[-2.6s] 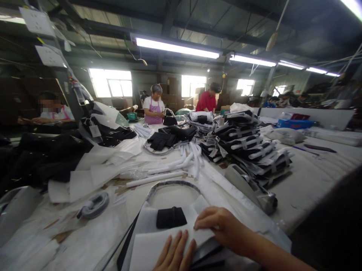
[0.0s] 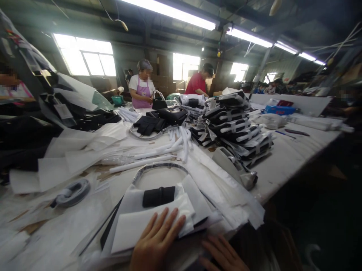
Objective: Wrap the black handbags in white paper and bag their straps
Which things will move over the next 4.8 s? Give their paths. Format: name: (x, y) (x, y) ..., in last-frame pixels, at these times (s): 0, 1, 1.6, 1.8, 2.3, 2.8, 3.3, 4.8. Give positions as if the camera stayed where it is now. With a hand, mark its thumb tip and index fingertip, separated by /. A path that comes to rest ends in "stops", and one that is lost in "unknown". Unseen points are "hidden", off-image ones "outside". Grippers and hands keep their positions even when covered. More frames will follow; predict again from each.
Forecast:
white paper strip: (187, 207) (187, 208) (183, 216) (185, 219) (186, 212) (185, 204) (189, 207) (188, 210)
left hand: (166, 236)/(183, 219) (169, 235)/(184, 218) (169, 233)/(183, 214) (171, 235)/(184, 215) (169, 234)/(185, 216) (167, 235)/(184, 212) (179, 228)/(185, 213) (180, 227)/(186, 213)

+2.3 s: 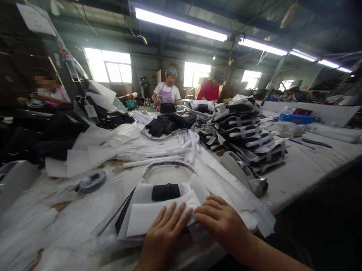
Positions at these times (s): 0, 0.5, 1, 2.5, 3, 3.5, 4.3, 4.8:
left hand: (177, 225)/(192, 210) (174, 227)/(191, 207) (186, 222)/(192, 209) (186, 220)/(193, 208) (187, 221)/(193, 209) (187, 222)/(192, 212) stops

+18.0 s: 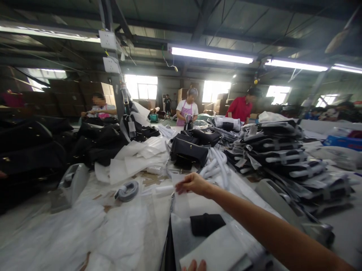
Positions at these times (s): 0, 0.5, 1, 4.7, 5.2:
white paper strip: (164, 190) (186, 223) (203, 259) outside (197, 259)
right hand: (173, 185)/(176, 188) (185, 227)/(180, 229) outside unknown

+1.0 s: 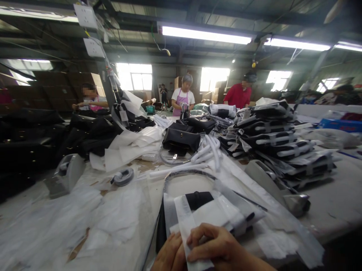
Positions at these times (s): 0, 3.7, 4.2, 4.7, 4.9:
white paper strip: (187, 226) (192, 249) (184, 227) stops
left hand: (183, 256)/(189, 240) (177, 252)/(191, 238) (182, 253)/(189, 237) (181, 248)/(188, 233) (180, 247)/(189, 234)

